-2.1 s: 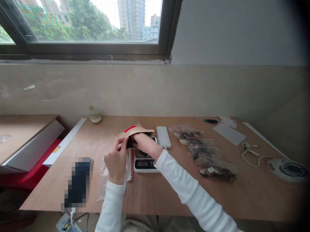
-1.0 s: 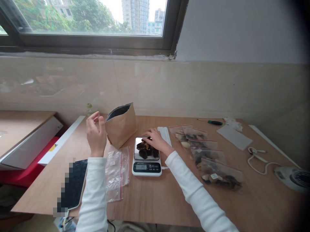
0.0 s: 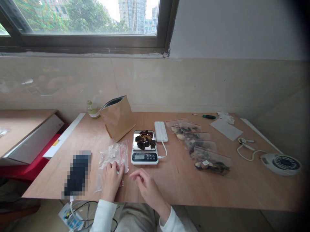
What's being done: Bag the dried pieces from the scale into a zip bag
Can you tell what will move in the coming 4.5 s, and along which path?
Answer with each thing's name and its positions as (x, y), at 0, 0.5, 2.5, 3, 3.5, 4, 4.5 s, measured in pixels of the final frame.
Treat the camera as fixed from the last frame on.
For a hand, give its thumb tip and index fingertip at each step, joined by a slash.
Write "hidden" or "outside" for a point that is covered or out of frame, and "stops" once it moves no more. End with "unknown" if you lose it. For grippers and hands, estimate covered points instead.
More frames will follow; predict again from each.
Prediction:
clear zip bag with red seal: (110, 168) (119, 168) (165, 160) (163, 162) (161, 162) (130, 158) (121, 135)
left hand: (122, 166)/(120, 170) (124, 172)/(124, 178) unknown
right hand: (139, 177)/(131, 178) (130, 179)/(128, 173) (171, 152)/(169, 150) (167, 153)/(165, 151) (164, 155)/(165, 151) (147, 158)/(146, 154) (153, 145)/(151, 140)

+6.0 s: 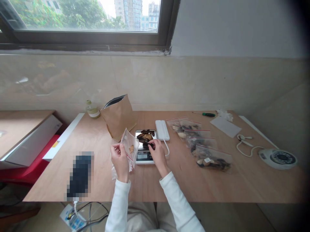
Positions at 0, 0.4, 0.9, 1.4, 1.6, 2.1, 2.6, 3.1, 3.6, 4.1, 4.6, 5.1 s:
clear zip bag with red seal: (129, 147) (134, 148) (134, 150) (135, 149) (135, 150) (131, 150) (130, 149) (132, 150) (131, 148) (128, 150) (132, 149) (131, 150)
dried peel piece, tan inside: (131, 149) (135, 150) (134, 153) (135, 154) (136, 154) (133, 154) (131, 154) (133, 154) hidden hidden hidden hidden
dark dried peel piece: (148, 145) (137, 140) (135, 148) (135, 149) (136, 149) (132, 148) (131, 148) (132, 148) hidden hidden hidden hidden
dark dried peel piece: hidden hidden (144, 137) (151, 137) (151, 133) (150, 137) (146, 138) hidden hidden hidden hidden hidden
dark dried peel piece: hidden hidden hidden (145, 131) (145, 131) (145, 131) (145, 131) (145, 131) (145, 131) (146, 131) (147, 131) (133, 146)
left hand: (122, 144)/(122, 147) (128, 144)/(128, 146) (128, 144)/(128, 147) (127, 145)/(128, 148) (129, 144)/(129, 147) (125, 145)/(125, 148) (124, 146)/(124, 149) (126, 145)/(126, 148) (122, 146)/(123, 148) stops
right hand: (150, 144)/(149, 144) (140, 138)/(140, 134) (145, 141)/(145, 132) (151, 137)/(147, 133) (147, 133)/(146, 128) (147, 136)/(148, 130) (147, 139)/(144, 138) (143, 135)/(142, 135) (142, 133)/(136, 132) (141, 136)/(139, 133) (146, 132)/(144, 130) (144, 130)/(140, 126)

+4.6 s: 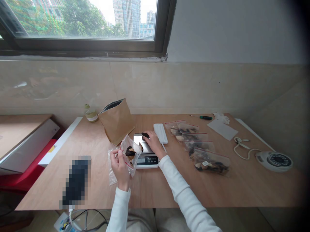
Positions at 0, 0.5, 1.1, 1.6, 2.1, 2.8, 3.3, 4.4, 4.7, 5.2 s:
clear zip bag with red seal: (130, 153) (129, 154) (127, 155) (129, 154) (127, 155) (131, 153) (147, 159) (158, 169) (159, 170) (151, 176)
dark dried peel piece: (145, 135) (131, 151) hidden hidden hidden hidden hidden hidden hidden hidden
small dark dried peel piece: hidden hidden hidden (149, 141) (145, 137) (132, 152) hidden hidden hidden hidden
left hand: (122, 151)/(122, 154) (120, 151)/(121, 153) (118, 151)/(118, 154) (120, 151)/(121, 154) (118, 152)/(119, 155) (121, 153)/(122, 154) (128, 151)/(127, 143) (137, 161)/(133, 165) (138, 165)/(136, 167) (147, 170)/(148, 170)
right hand: (144, 136)/(142, 134) (143, 134)/(138, 130) (138, 150)/(137, 147) (141, 138)/(137, 134) (145, 139)/(142, 137) (136, 172)/(142, 146) (164, 151)/(152, 149) (179, 155)/(177, 155) (181, 155)/(178, 154) (148, 170)/(149, 171)

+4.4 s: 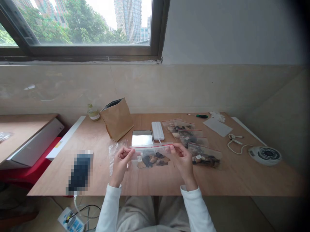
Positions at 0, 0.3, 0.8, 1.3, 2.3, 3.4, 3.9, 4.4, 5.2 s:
clear zip bag with red seal: (152, 158) (153, 159) (145, 162) (146, 165) (143, 163) (144, 160) (143, 159) (201, 164) (202, 152)
left hand: (134, 151)/(130, 155) (134, 154)/(132, 156) (142, 157)/(142, 158) (140, 157)/(142, 157) (139, 154)/(139, 154) (132, 151)/(133, 152) (125, 149)/(127, 151) (136, 151)/(142, 152) (107, 106)/(108, 103)
right hand: (170, 146)/(170, 147) (172, 146)/(170, 146) (142, 157)/(144, 159) (143, 156)/(145, 158) (144, 153)/(143, 155) (154, 150)/(152, 153) (158, 150)/(155, 151) (217, 150)/(215, 149) (193, 148)/(207, 147)

